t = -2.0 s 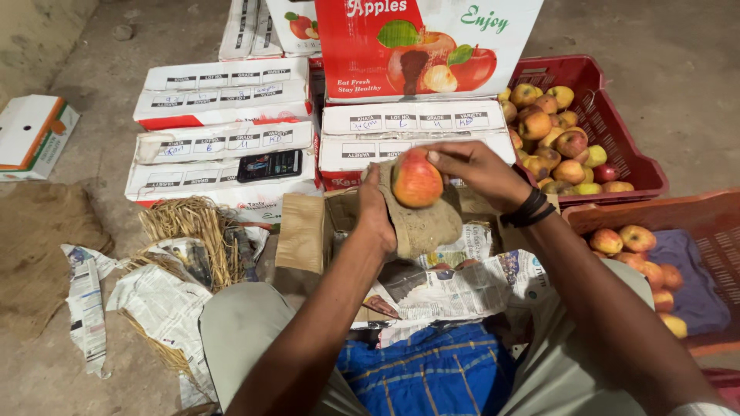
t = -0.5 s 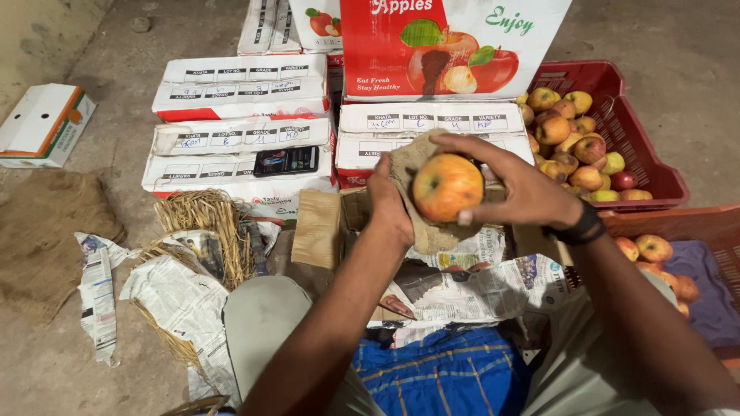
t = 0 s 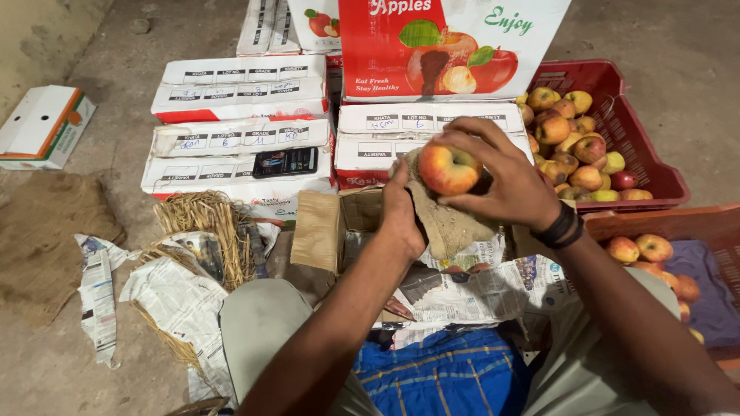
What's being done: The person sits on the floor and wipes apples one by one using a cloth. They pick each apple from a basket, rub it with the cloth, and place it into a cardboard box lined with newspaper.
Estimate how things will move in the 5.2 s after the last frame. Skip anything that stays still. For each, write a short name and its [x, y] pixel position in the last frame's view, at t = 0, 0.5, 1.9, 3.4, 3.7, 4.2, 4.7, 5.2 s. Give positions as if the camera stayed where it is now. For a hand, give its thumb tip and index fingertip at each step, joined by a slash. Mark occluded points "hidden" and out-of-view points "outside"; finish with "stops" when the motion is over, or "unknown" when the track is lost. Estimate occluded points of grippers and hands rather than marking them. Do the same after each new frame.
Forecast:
red and yellow apple: [450, 166] [450, 176] [452, 186] [441, 185] [444, 187] [451, 180] [444, 185] [442, 175]
left hand: [401, 160]/[444, 162] [403, 163]/[446, 170] [403, 162]/[443, 167] [399, 168]/[439, 170] [397, 168]/[435, 167] [406, 176]/[443, 175] [403, 169]/[445, 166] [400, 164]/[443, 162]

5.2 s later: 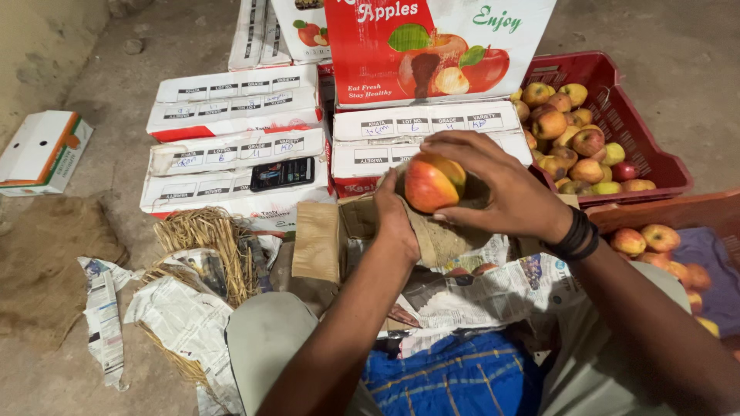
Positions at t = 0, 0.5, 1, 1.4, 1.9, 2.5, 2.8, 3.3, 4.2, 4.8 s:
red and yellow apple: [434, 183] [442, 187] [443, 191] [446, 180] [443, 190] [451, 172] [454, 197] [447, 193] [443, 186] [448, 191]
right hand: [439, 218]/[426, 152] [445, 224]/[438, 152] [445, 228]/[431, 160] [453, 214]/[437, 147] [450, 222]/[436, 154] [449, 206]/[446, 135] [460, 230]/[441, 161] [454, 228]/[442, 155] [446, 224]/[437, 145] [453, 224]/[442, 158]

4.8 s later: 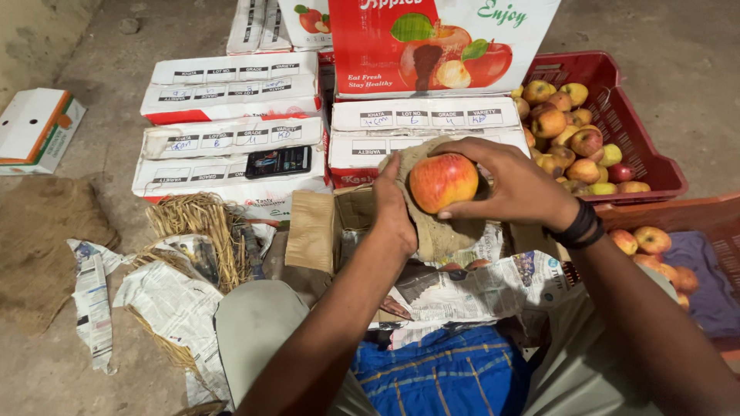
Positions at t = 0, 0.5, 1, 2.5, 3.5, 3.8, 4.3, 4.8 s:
beige burlap cloth: [443, 220] [436, 217] [436, 216] [432, 217] [433, 181] [386, 163] [387, 161] [382, 156]
red and yellow apple: [444, 183] [439, 182] [437, 177] [437, 172] [531, 101] [682, 198] [605, 240] [605, 240]
left hand: [396, 152]/[435, 152] [389, 158]/[425, 156] [390, 155]/[431, 151] [395, 160]/[434, 162] [383, 146]/[426, 136] [333, 139]/[373, 121] [335, 138]/[372, 120] [326, 130]/[360, 114]
right hand: [449, 216]/[439, 149] [436, 225]/[421, 141] [441, 206]/[433, 127] [419, 212]/[425, 134] [519, 125]/[546, 70] [670, 184]/[706, 169] [554, 148]/[565, 142] [424, 280]/[421, 280]

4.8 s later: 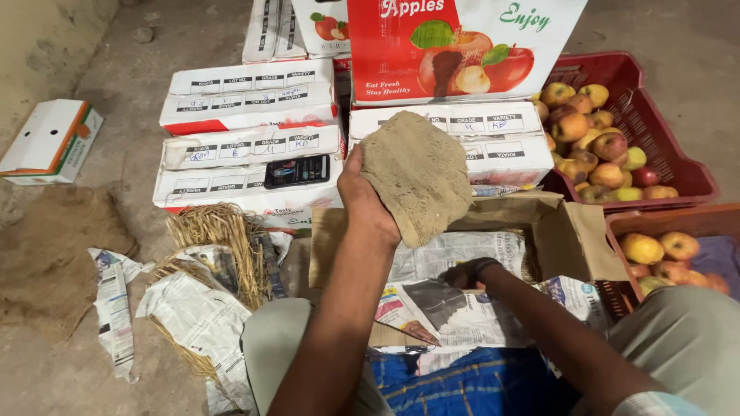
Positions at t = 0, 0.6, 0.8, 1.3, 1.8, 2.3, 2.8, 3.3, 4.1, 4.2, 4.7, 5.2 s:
beige burlap cloth: [416, 176] [414, 187] [428, 193] [453, 220] [457, 221] [461, 221] [478, 234] [486, 243] [468, 226] [461, 214] [491, 238] [492, 238]
red and yellow apple with brown patch: hidden [471, 227] [500, 167] [460, 203] [466, 193] [470, 197] [479, 204] [487, 217] [479, 216] [495, 233] [501, 182] [520, 176]
left hand: [359, 148]/[393, 132] [364, 157]/[397, 144] [376, 164]/[411, 152] [406, 165]/[440, 159] [410, 171]/[443, 165] [410, 172]/[449, 167] [430, 176]/[468, 179] [439, 182]/[475, 190] [414, 176]/[451, 174] [410, 179]/[450, 173] [443, 175]/[485, 178] [454, 177]/[490, 185]
right hand: [445, 293]/[442, 292] [468, 244]/[468, 224] [511, 184]/[496, 138] [467, 236]/[465, 170] [468, 231]/[485, 171] [487, 201]/[492, 161] [490, 202]/[488, 168] [490, 203]/[484, 190] [499, 226]/[482, 179] [497, 274]/[479, 185] [482, 221]/[505, 150] [493, 208]/[529, 139]

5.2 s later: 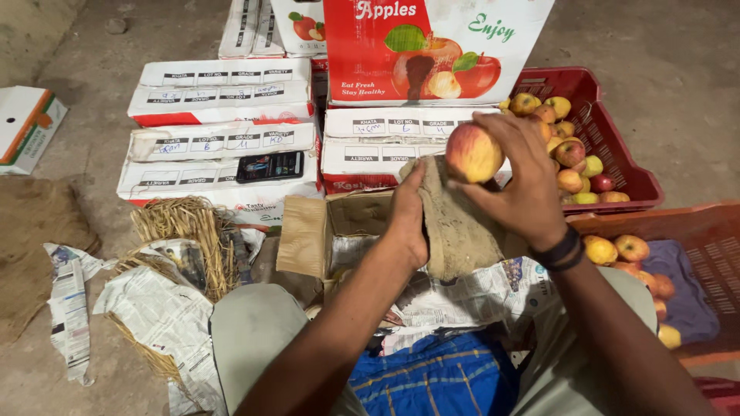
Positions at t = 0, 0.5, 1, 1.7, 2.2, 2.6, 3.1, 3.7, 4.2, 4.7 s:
beige burlap cloth: [456, 220] [447, 216] [444, 223] [447, 222] [463, 224] [475, 223] [470, 220] [496, 226] [487, 223] [462, 218]
red and yellow apple with brown patch: [474, 153] [452, 178] [439, 195] [450, 179] [446, 199] [460, 194] [457, 194] [482, 195] [473, 197] [470, 183]
left hand: [421, 161]/[455, 170] [401, 160]/[444, 165] [397, 166]/[436, 167] [405, 164]/[449, 170] [421, 162]/[461, 172] [432, 152]/[484, 162] [427, 150]/[456, 162] [445, 161]/[493, 180] [435, 163]/[487, 181] [427, 154]/[462, 172]
right hand: [450, 184]/[481, 117] [443, 215]/[449, 147] [437, 232]/[437, 161] [437, 217]/[448, 151] [456, 232]/[492, 105] [534, 270]/[589, 155] [542, 296]/[563, 191] [610, 231]/[636, 148] [551, 183]/[556, 103] [460, 216]/[477, 151]

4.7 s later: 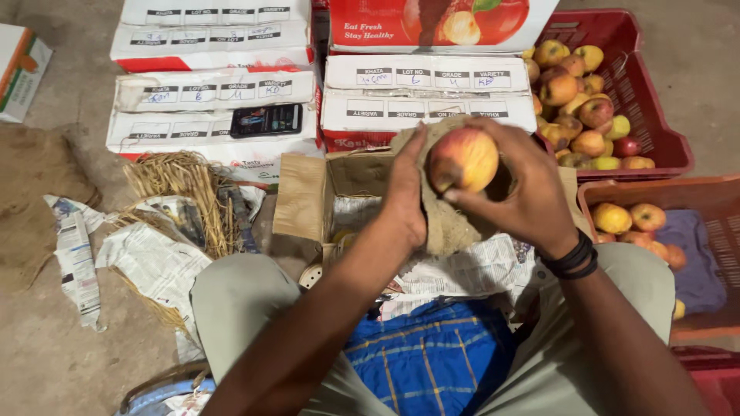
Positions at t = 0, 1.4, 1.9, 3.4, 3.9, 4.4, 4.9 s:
beige burlap cloth: [456, 196] [433, 212] [442, 202] [437, 191] [433, 189] [431, 195] [436, 198]
red and yellow apple with brown patch: [462, 162] [439, 182] [447, 181] [434, 178] [429, 171] [427, 178] [427, 145]
left hand: [421, 127]/[459, 146] [428, 153]/[444, 160] [404, 145]/[442, 153] [395, 137]/[439, 153] [385, 137]/[429, 145] [390, 141]/[427, 154] [388, 136]/[426, 140]
right hand: [450, 196]/[472, 126] [466, 199]/[469, 154] [438, 210]/[450, 143] [442, 200]/[441, 145] [428, 202]/[438, 137] [435, 176]/[432, 145] [427, 172]/[435, 118]

